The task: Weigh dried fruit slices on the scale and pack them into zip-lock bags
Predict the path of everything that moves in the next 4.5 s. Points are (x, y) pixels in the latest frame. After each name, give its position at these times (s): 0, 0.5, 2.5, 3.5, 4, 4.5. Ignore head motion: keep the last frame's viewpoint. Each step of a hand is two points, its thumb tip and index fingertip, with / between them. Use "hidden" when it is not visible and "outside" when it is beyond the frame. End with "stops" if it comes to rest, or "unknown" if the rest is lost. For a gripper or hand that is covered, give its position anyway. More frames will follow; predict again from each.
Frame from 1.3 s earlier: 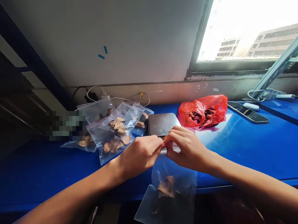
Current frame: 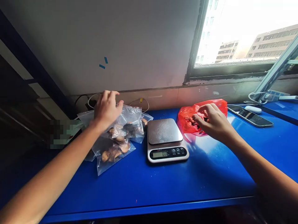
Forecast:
clear zip-lock bag with red seal: (125, 121) (129, 124) (119, 129) (133, 155) (144, 158) (145, 166)
left hand: (124, 103)/(123, 98) (143, 128)/(142, 119) (114, 117)/(112, 112) (136, 131)/(146, 120) (143, 139)/(154, 126) (150, 143)/(160, 133)
right hand: (193, 115)/(197, 112) (190, 120)/(194, 115) (207, 100)/(208, 97) (156, 145)/(152, 138) (160, 142)/(159, 140) (158, 151)/(163, 142)

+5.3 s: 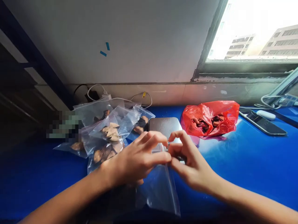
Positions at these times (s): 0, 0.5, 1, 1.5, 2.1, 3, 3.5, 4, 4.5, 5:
clear zip-lock bag with red seal: (151, 184) (157, 159) (147, 178) (138, 180) (137, 184) (161, 122) (293, 107) (256, 127) (223, 90) (205, 76)
left hand: (159, 153)/(165, 160) (161, 157)/(161, 168) (158, 141)/(150, 142) (148, 140)/(144, 138) (133, 135)/(134, 134) (155, 41)/(159, 69) (215, 108)/(204, 93) (196, 101)/(201, 94) (188, 119)/(188, 99) (142, 135)/(149, 120)
right hand: (165, 158)/(169, 145) (166, 153)/(174, 161) (165, 154)/(164, 148) (162, 154)/(157, 148) (168, 156)/(153, 141) (197, 146)/(204, 131) (296, 138)/outside (265, 139)/(274, 131) (236, 78)/(237, 77) (248, 71)/(238, 76)

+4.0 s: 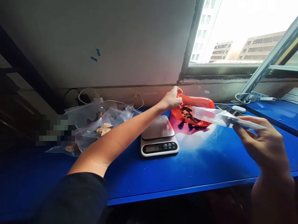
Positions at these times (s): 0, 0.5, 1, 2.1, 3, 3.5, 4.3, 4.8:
clear zip-lock bag with red seal: (226, 118) (201, 91) (181, 80) (143, 178) (145, 196) (148, 187) (156, 165) (176, 186)
left hand: (181, 101)/(184, 95) (173, 116)/(173, 99) (134, 130)/(140, 118) (139, 141)/(143, 137) (147, 151)/(148, 153) (145, 148)/(144, 151) (133, 137)/(131, 142) (147, 151)/(147, 153)
right hand: (232, 127)/(238, 120) (209, 81)/(210, 80) (208, 76)/(205, 80) (157, 140)/(162, 147) (153, 152)/(152, 155) (158, 148)/(157, 151) (170, 133)/(169, 135) (151, 153)/(152, 154)

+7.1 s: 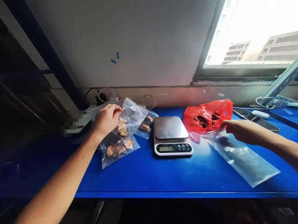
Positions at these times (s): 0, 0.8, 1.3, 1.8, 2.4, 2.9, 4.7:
clear zip-lock bag with red seal: (127, 119) (155, 147) (155, 158) (151, 170) (149, 179) (148, 147) (259, 127)
left hand: (120, 113)/(122, 113) (145, 133)/(153, 125) (155, 140)/(161, 131) (162, 152)/(163, 153) (156, 144)/(159, 148) (134, 121)/(135, 120) (202, 108)/(198, 112)

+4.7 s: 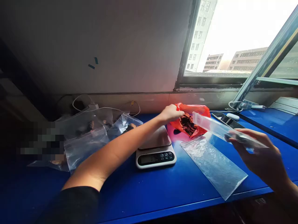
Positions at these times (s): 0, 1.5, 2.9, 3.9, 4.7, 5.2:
clear zip-lock bag with red seal: (228, 133) (171, 112) (135, 169) (151, 173) (148, 192) (154, 192)
left hand: (183, 115)/(180, 118) (128, 146)/(132, 131) (118, 135)/(117, 150) (131, 149)/(124, 160) (144, 167)/(143, 179) (134, 162)/(135, 168)
right hand: (231, 140)/(231, 132) (189, 103)/(188, 98) (170, 130)/(166, 142) (161, 142)/(169, 150) (153, 170)/(152, 176) (158, 153)/(158, 156)

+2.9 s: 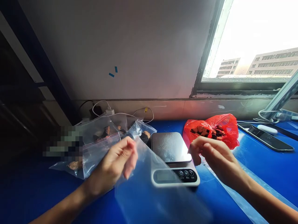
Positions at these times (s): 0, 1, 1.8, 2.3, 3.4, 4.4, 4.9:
clear zip-lock bag with red seal: (156, 190) (173, 196) (168, 221) outside hidden (251, 199) (251, 199)
zip-lock bag of dark fruit slices: (141, 135) (141, 135) (141, 135) (141, 135) (140, 140) (143, 192) (143, 195)
left hand: (136, 145)/(134, 161) (148, 161)/(140, 173) (165, 187)/(163, 201) (154, 179)/(154, 187) (135, 136)/(132, 134) (138, 162)/(139, 168) (139, 161)/(142, 164)
right hand: (198, 145)/(190, 158) (183, 156)/(193, 167) (173, 191)/(172, 198) (179, 170)/(180, 174) unknown

